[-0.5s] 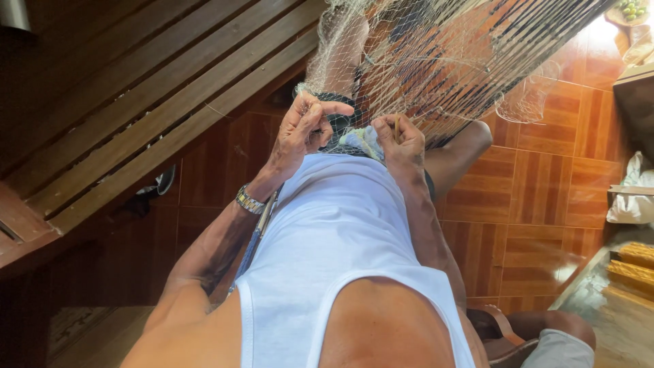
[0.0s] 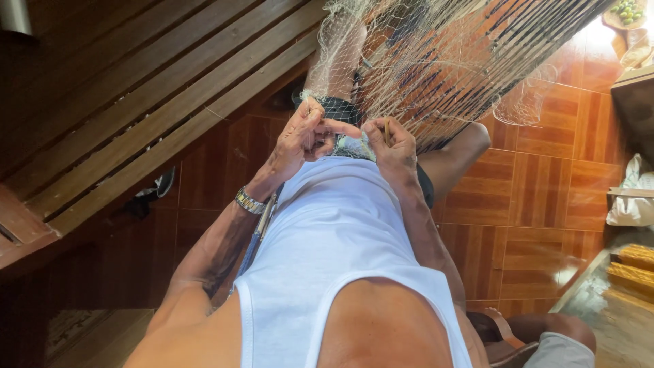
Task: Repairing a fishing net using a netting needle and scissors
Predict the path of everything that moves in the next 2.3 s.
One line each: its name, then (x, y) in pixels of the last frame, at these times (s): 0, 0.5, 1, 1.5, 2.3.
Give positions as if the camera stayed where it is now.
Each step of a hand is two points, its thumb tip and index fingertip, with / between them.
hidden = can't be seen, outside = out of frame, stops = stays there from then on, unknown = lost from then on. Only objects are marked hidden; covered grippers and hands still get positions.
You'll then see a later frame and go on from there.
yellow netting needle: (387, 132) (395, 135) (388, 160) (285, 194) (200, 35)
pale mesh fishing net: (345, 76) (341, 75) (339, 69) (343, 65) (357, 63)
left hand: (317, 110)/(318, 117) (320, 116)/(315, 121) (328, 127)/(310, 119) (339, 131)/(318, 113) (339, 143)/(337, 117)
right hand: (370, 125)/(369, 129) (379, 124)/(376, 121) (403, 163)/(391, 156) (296, 205)/(260, 190) (216, 72)/(183, 47)

